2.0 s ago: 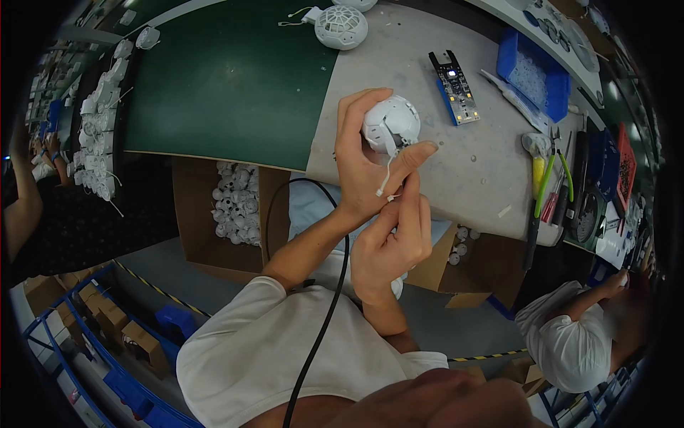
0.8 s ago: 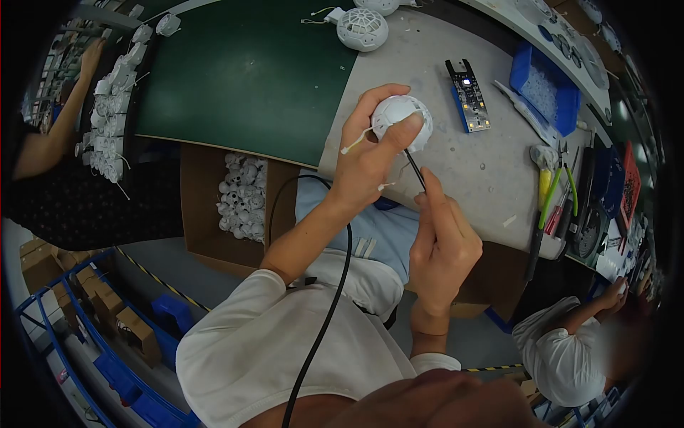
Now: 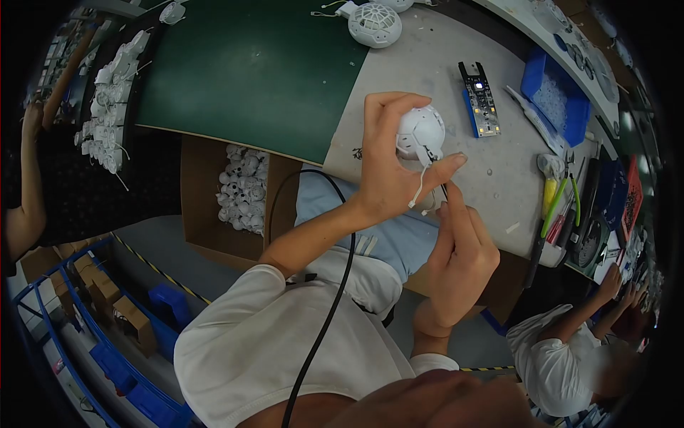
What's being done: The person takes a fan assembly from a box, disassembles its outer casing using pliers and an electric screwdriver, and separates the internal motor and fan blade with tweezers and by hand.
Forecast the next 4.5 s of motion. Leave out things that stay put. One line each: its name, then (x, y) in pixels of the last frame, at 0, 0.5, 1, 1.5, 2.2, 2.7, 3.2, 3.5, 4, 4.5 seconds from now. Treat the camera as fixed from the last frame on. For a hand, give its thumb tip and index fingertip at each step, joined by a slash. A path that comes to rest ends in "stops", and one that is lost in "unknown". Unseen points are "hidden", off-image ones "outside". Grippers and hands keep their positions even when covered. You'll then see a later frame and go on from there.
white round fan assembly with wires: (420, 132) (418, 132) (421, 137) (422, 139) (419, 133) (413, 134) (413, 133) (414, 137) (419, 122) (440, 162)
black tweezers: (444, 188) (441, 190) (434, 191) (436, 192) (437, 194) (425, 195) (421, 193) (462, 185) (509, 177) (524, 184)
left hand: (452, 158)/(424, 99) (449, 157)/(426, 102) (455, 165)/(428, 109) (444, 180)/(433, 107) (450, 171)/(422, 100) (447, 171)/(414, 98) (454, 162)/(416, 98) (450, 158)/(412, 106) (418, 101)/(425, 90) (470, 192)/(471, 152)
right hand: (445, 217)/(450, 182) (443, 200)/(443, 175) (429, 208)/(434, 186) (435, 211)/(437, 188) (436, 207)/(442, 182) (420, 206)/(432, 180) (416, 202)/(428, 175) (410, 195)/(427, 170) (506, 184)/(517, 167) (443, 197)/(452, 160)

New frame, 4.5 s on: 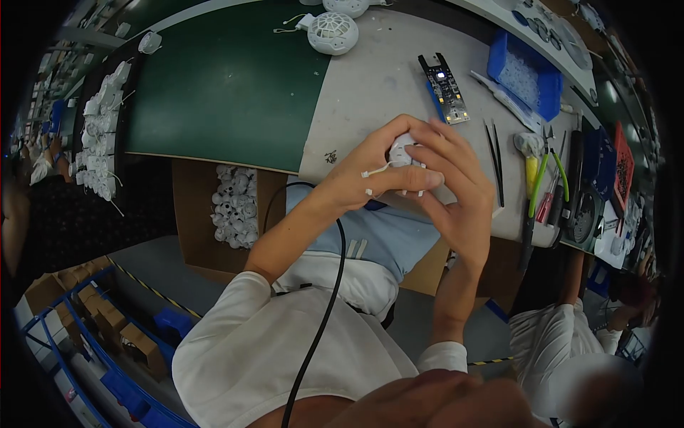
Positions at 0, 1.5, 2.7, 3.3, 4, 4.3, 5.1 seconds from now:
white round fan assembly with wires: (403, 153) (371, 132) (389, 151) (380, 140) (391, 169) (385, 177) (391, 181)
green-handled cutting pliers: (549, 162) (549, 162) (549, 162) (552, 159) (424, 218) (409, 207) (415, 199)
white lattice fan cover: hidden (529, 136) (507, 119) stops
left hand: (434, 177)/(435, 139) (379, 158)/(388, 107) (412, 183)/(403, 135) (388, 162)/(384, 107) (407, 212)/(404, 146) (397, 223)/(393, 148) (402, 217)/(401, 156)
right hand: (413, 188)/(414, 150) (527, 131)/(538, 113) (469, 151)/(473, 140) (543, 162)/(544, 168) (421, 251)/(413, 243) (392, 239)/(401, 222) (398, 232)/(411, 212)

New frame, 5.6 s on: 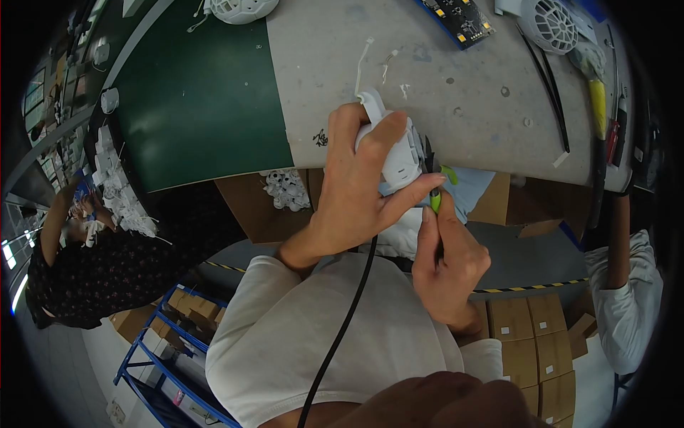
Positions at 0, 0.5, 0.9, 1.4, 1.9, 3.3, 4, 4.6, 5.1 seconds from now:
white round fan assembly with wires: (399, 156) (403, 158) (399, 158) (393, 134) (405, 114) (413, 109) (407, 107) stops
green-handled cutting pliers: (435, 179) (439, 180) (437, 178) (637, 180) (625, 88) (620, 91) stops
small round gray cap: hidden hidden hidden (418, 129) (431, 115) hidden hidden (441, 106) hidden
left hand: (433, 188)/(404, 115) (436, 185)/(400, 119) (435, 173)/(385, 120) (427, 163)/(386, 92) (428, 148)/(413, 76) (429, 138)/(416, 66) (428, 131)/(417, 65) (437, 137)/(423, 70) (435, 136)/(420, 66)
right hand: (427, 211)/(440, 184) (427, 211)/(441, 189) (425, 212)/(438, 188) (629, 207)/(639, 187) (608, 89)/(618, 88) (437, 135)/(442, 74) (431, 130)/(440, 74) (443, 119)/(442, 73) (438, 133)/(429, 93)

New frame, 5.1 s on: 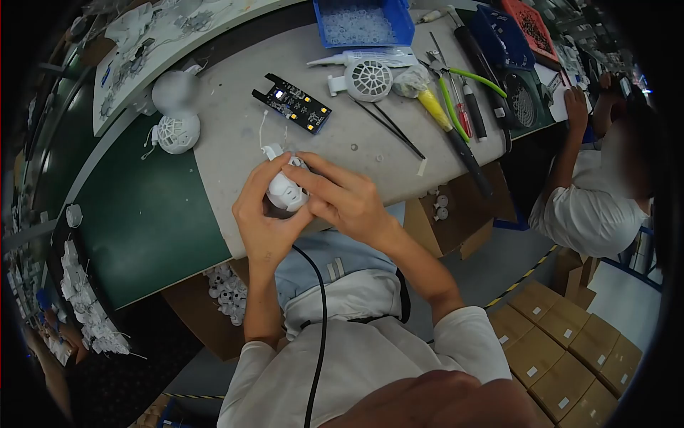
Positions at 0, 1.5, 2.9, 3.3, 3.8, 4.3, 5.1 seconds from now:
white round fan assembly with wires: (286, 188) (288, 187) (295, 181) (299, 181) (299, 183) (296, 181) (274, 193)
left hand: (313, 198)/(287, 157) (310, 198)/(283, 161) (315, 198)/(288, 156) (316, 195)/(288, 156) (320, 192)/(289, 159) (309, 199)/(288, 162) (282, 201)/(282, 168)
right hand: (312, 195)/(293, 171) (309, 183)/(300, 165) (312, 181)/(301, 156) (315, 180)/(306, 154) (316, 180)/(304, 158) (319, 179)/(306, 156) (301, 192)/(289, 172)

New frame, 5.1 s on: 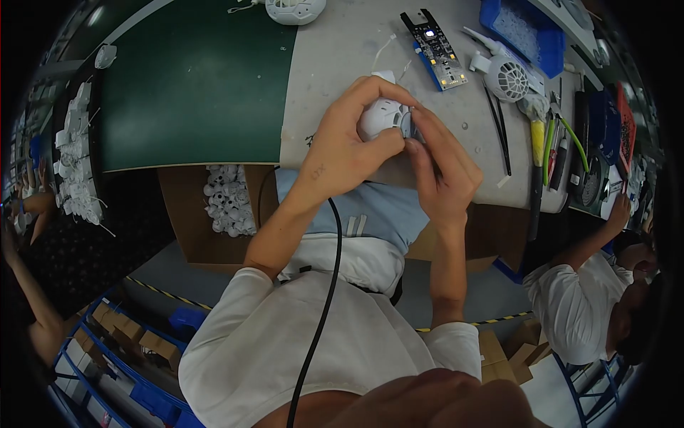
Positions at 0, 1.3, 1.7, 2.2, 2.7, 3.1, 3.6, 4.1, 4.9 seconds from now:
white round fan assembly with wires: (385, 121) (396, 128) (398, 121) (398, 126) (397, 127) (394, 127) (398, 132) (393, 132) (387, 128)
small round gray cap: (407, 125) (414, 126) (416, 125) (418, 124) (417, 127) (417, 126) (419, 131) (431, 125) (434, 123)
left hand: (389, 134)/(409, 102) (397, 116)/(407, 103) (410, 126)/(415, 104) (411, 137)/(409, 107) (403, 133)/(410, 107) (408, 142)/(407, 108) (404, 159)/(406, 106) (403, 161)/(407, 111) (393, 160)/(397, 106)
right hand: (410, 137)/(417, 111) (409, 141)/(419, 107) (420, 134)/(421, 107) (418, 135)/(422, 110) (417, 143)/(426, 110) (418, 142)/(421, 107) (428, 136)/(421, 110) (432, 134)/(434, 103) (428, 136)/(432, 107)

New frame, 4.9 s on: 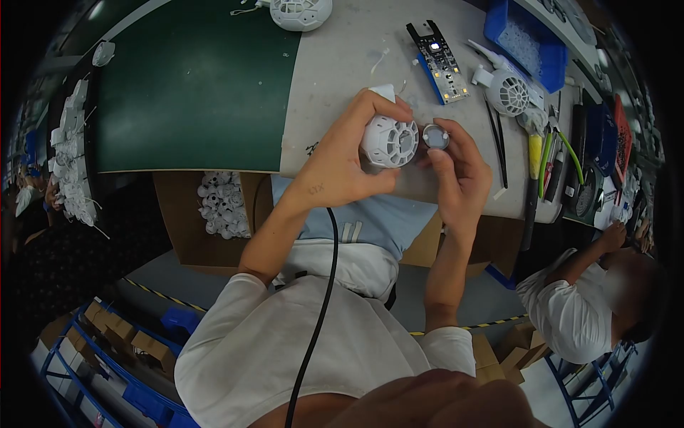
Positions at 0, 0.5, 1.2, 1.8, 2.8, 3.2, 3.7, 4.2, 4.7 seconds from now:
white round fan assembly with wires: (389, 141) (395, 138) (378, 127) (374, 125) (406, 144) stops
black tweezers: (498, 143) (498, 143) (505, 144) (500, 121) (500, 135) (499, 144) (502, 152) stops
small round gray cap: (435, 136) (478, 137) (472, 131) stops
left hand: (394, 173)/(400, 120) (396, 170)/(415, 121) (375, 157)/(384, 102) (381, 155)/(372, 100) (406, 174)/(408, 123) (407, 173)/(414, 121) (407, 172)/(412, 118) (407, 174)/(410, 121) (409, 172)/(417, 121)
right hand: (429, 150)/(434, 120) (469, 146)/(489, 131) (509, 183)/(515, 174) (501, 149)/(501, 143) (507, 172)/(513, 164) (517, 183)/(521, 175) (559, 197)/(563, 198) (547, 174)/(551, 177) (580, 201)/(581, 206)

